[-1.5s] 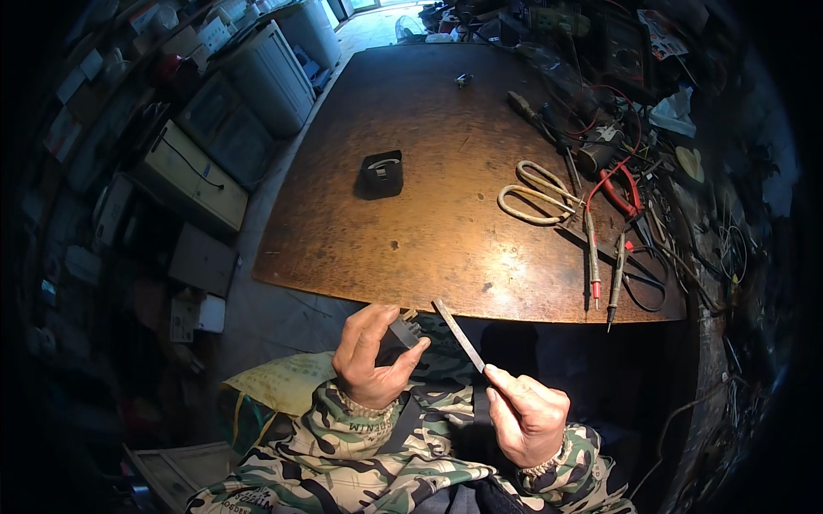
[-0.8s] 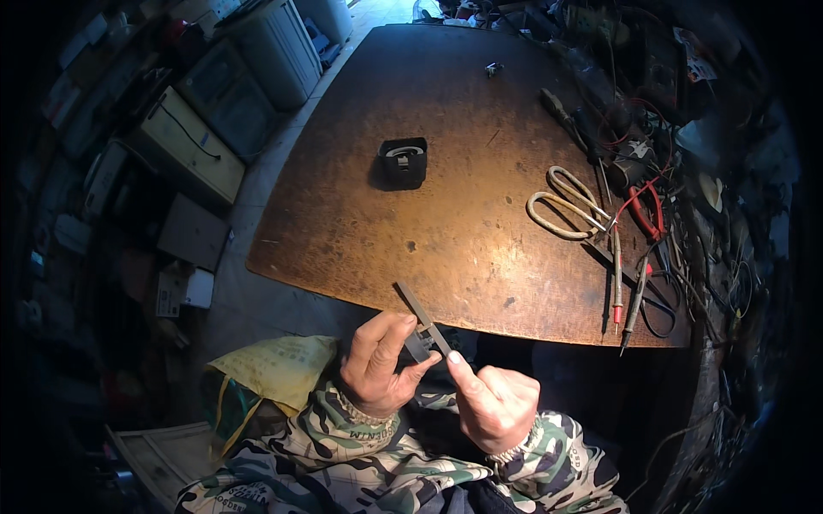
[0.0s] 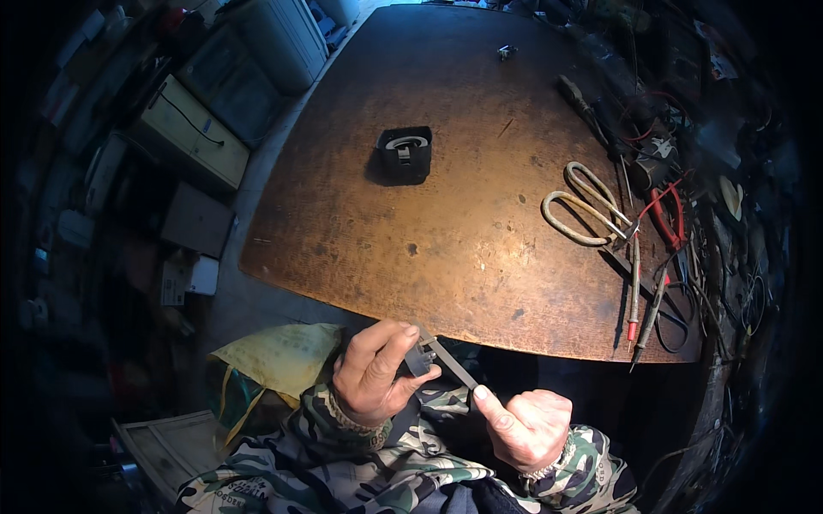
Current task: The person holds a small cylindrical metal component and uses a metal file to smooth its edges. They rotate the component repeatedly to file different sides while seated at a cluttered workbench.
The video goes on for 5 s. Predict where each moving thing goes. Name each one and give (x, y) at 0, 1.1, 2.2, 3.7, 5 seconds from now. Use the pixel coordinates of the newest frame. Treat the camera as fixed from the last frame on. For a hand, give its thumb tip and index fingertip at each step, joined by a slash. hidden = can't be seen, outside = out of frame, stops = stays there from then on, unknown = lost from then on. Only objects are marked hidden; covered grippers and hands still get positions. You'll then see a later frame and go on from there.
flat metal file: (451, 364) (429, 339) (456, 354) (452, 361) (448, 338)
left hand: (439, 372)/(413, 327) (435, 364)/(413, 330) (440, 362)/(430, 339) (434, 360)/(417, 328) (433, 357)/(420, 329)

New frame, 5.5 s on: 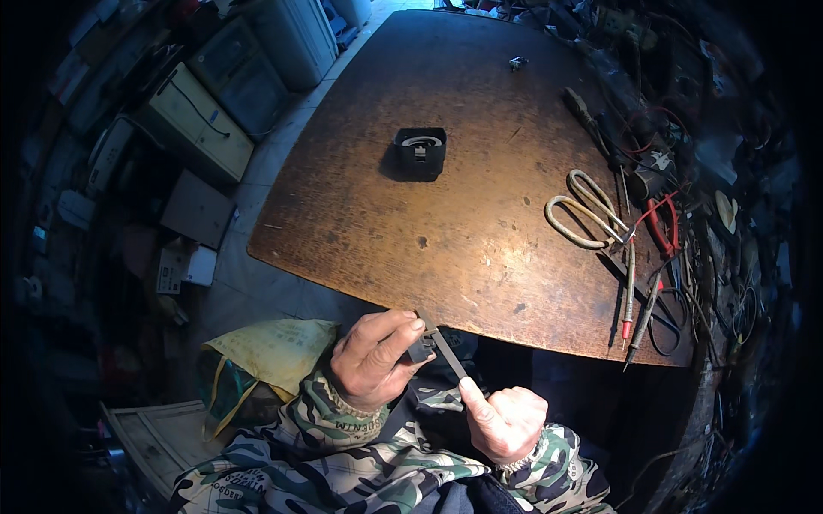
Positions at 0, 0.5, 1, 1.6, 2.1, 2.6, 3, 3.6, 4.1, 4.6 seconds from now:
small black component with brass prongs: (419, 347) (416, 345) (413, 342) (414, 345) (420, 344) (416, 345) (411, 343) (406, 351) (405, 342) (404, 339)
flat metal file: (451, 359) (442, 344) (446, 331) (431, 331) (441, 339) (460, 333) (453, 333) (453, 334) (449, 337) (449, 340)
left hand: (431, 352)/(423, 322) (431, 352)/(418, 320) (429, 351)/(416, 317) (430, 352)/(417, 322) (433, 353)/(422, 321) (429, 352)/(423, 313) (434, 352)/(422, 307) (432, 355)/(413, 309) (423, 348)/(407, 308) (425, 347)/(397, 297)
right hand: (480, 399)/(460, 375) (479, 397)/(461, 374) (481, 390)/(465, 364) (466, 389)/(451, 359) (472, 396)/(456, 364) (486, 392)/(475, 366) (477, 391)/(470, 364) (478, 393)/(471, 365) (474, 394)/(469, 368) (474, 397)/(468, 371)

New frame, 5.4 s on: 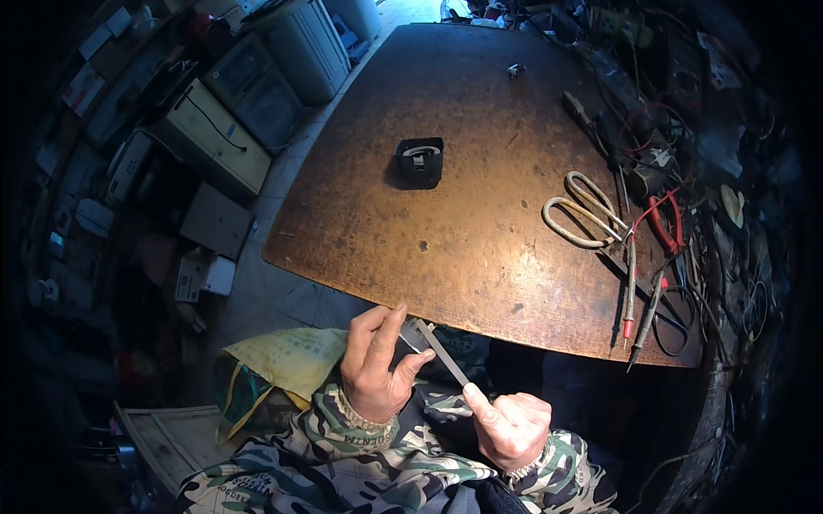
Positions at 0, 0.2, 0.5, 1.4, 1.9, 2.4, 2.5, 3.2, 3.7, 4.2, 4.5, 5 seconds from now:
small black component with brass prongs: (410, 341) (410, 339) (409, 339) (407, 339) (399, 321) (397, 330) (396, 333) (393, 333) stops
flat metal file: (445, 356) (430, 336) (430, 337) (442, 317) (450, 345) (447, 347) (439, 348) (408, 324) (433, 336) (417, 349) (421, 350) (421, 358)
left hand: (433, 351)/(402, 303) (436, 353)/(399, 302) (434, 354)/(396, 303) (427, 353)/(397, 306) (424, 343)/(415, 321) (425, 342)/(395, 301) (424, 344)/(394, 303) (421, 350)/(382, 306) (422, 353)/(380, 308) (423, 356)/(384, 316) stops
right hand: (477, 405)/(460, 381) (474, 393)/(452, 368) (473, 394)/(455, 369) (475, 377)/(463, 344) (475, 398)/(466, 375) (475, 399)/(465, 373) (467, 399)/(459, 373) (445, 392)/(434, 361) (464, 400)/(452, 368) (457, 412)/(443, 384) (462, 415)/(449, 384) (457, 414)/(444, 394)

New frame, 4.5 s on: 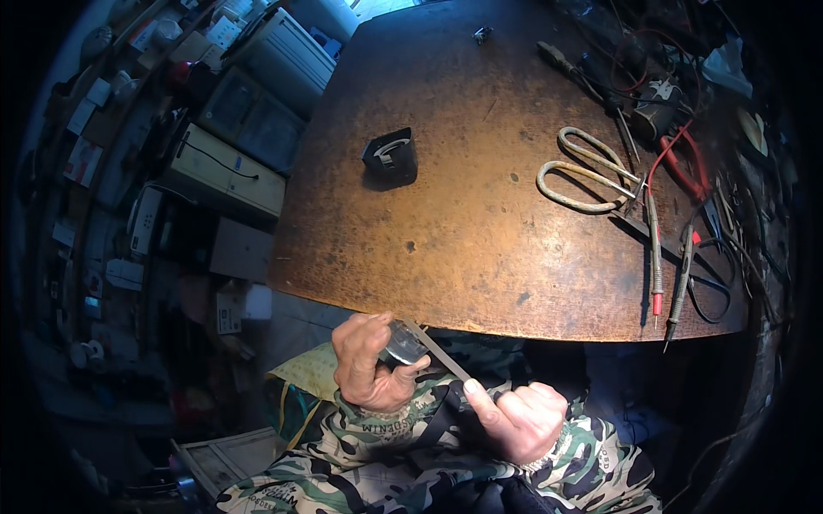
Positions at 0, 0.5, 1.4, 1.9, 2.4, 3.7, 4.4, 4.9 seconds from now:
small black component with brass prongs: (403, 346) (401, 346) (397, 340) (394, 343) (408, 340) (403, 335) (409, 336) (400, 323)
flat metal file: (437, 352) (439, 359) (436, 355) (458, 357) (455, 356) (462, 355) (455, 354) (478, 341)
left hand: (440, 357)/(390, 325) (436, 356)/(388, 326) (432, 352)/(382, 319) (428, 352)/(378, 319) (423, 347)/(406, 341) (431, 347)/(399, 321) (446, 355)/(409, 311) (418, 347)/(402, 295)
right hand: (489, 413)/(468, 384) (485, 413)/(465, 395) (482, 412)/(463, 392) (499, 414)/(479, 387) (499, 418)/(479, 386) (497, 411)/(481, 387) (483, 409)/(467, 380) (504, 400)/(491, 374)

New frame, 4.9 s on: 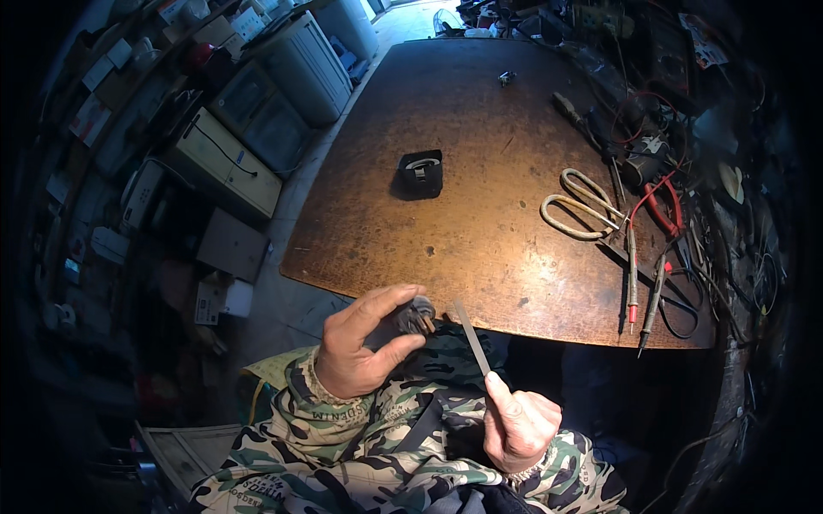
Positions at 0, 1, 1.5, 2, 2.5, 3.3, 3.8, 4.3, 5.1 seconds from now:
small black component with brass prongs: (409, 319) (429, 287) (434, 286) (436, 288) (434, 293) (430, 294) (428, 297) stops
flat metal file: (475, 342) (474, 339) (464, 333) (461, 333) (454, 336) (448, 340) (448, 345) (448, 357) (446, 345)
left hand: (422, 343)/(415, 292) (430, 319)/(451, 255) (440, 319)/(447, 261) (439, 321)/(447, 265) (436, 326)/(446, 270) (430, 327)/(444, 272) (431, 331)/(445, 274) stops
right hand: (493, 399)/(487, 370) (495, 392)/(492, 363) (481, 389)/(478, 362) (479, 390)/(475, 361) (474, 394)/(472, 361) (472, 404)/(468, 372) (478, 406)/(473, 375) (484, 411)/(480, 378) (473, 404)/(469, 371)

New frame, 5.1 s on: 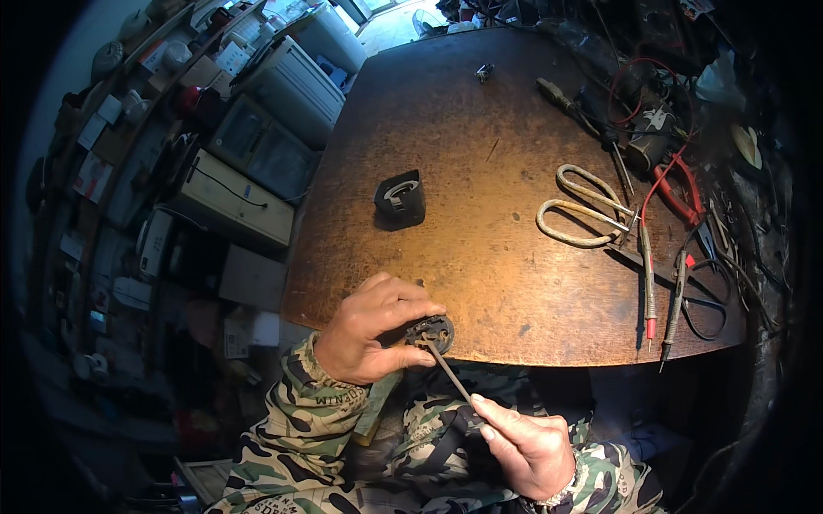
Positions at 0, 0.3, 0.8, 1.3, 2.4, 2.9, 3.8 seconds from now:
flat metal file: (451, 374) (465, 361) (462, 348) (479, 367) (463, 361) (467, 362) (467, 375)
left hand: (432, 366)/(440, 309) (445, 357)/(439, 305) (450, 352)/(446, 303) (448, 358)/(446, 310) stops
right hand: (485, 430)/(477, 399) (497, 412)/(489, 378) (482, 373)/(483, 364) (499, 394)/(495, 382) (487, 389)/(478, 360) (486, 386)/(479, 354) (497, 393)/(479, 366)

